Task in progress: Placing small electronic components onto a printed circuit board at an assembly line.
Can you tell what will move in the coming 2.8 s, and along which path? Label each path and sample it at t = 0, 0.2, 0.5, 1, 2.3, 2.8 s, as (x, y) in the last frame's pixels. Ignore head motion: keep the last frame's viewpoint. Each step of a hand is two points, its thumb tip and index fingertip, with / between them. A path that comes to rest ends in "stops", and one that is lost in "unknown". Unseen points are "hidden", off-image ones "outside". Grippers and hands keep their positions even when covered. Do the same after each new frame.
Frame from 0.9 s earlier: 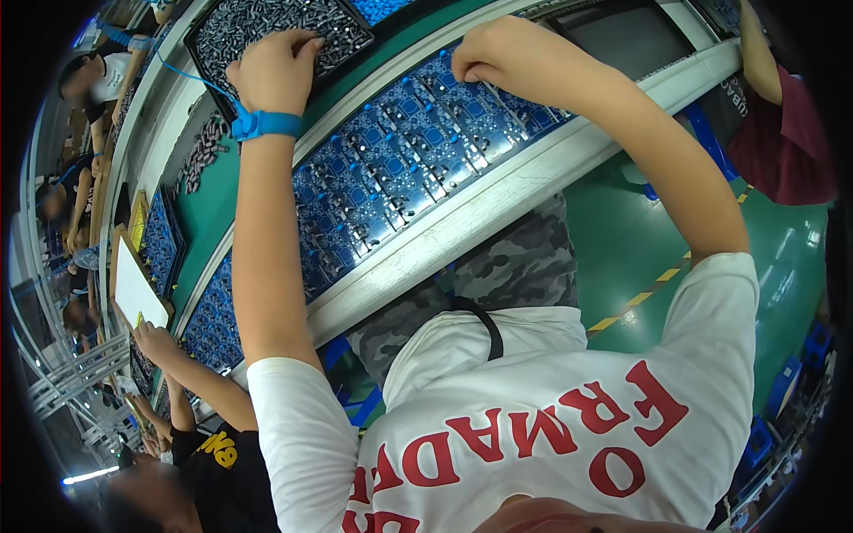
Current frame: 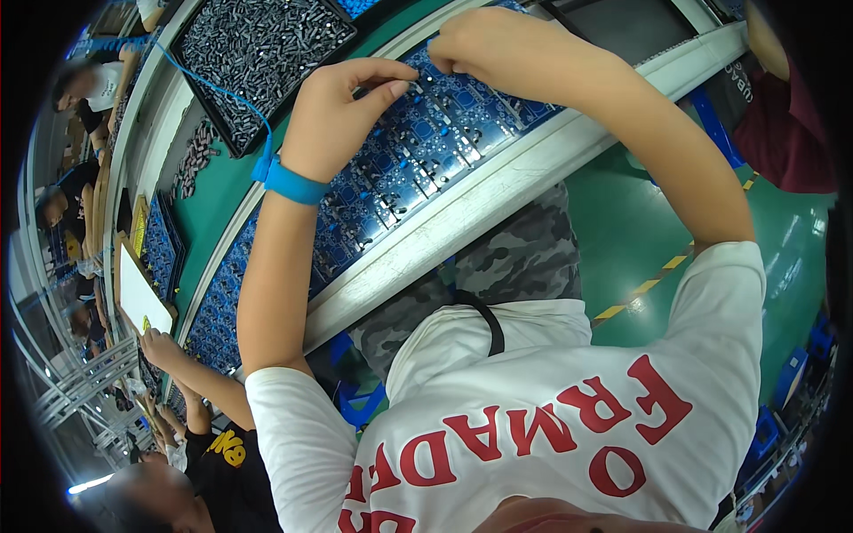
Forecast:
small black cylindrical capacitor: (413, 85) (424, 95) (446, 108) (443, 110) hidden hidden
left hand: (403, 85)/(409, 74) (416, 99)/(423, 87) (440, 108)/(451, 105) (439, 105)/(453, 103) (290, 59)/(287, 52) (291, 43)/(290, 41)
right hand: (470, 56)/(461, 52) (444, 48)/(438, 50) outside outside (492, 81)/(487, 78) (498, 90)/(495, 82)

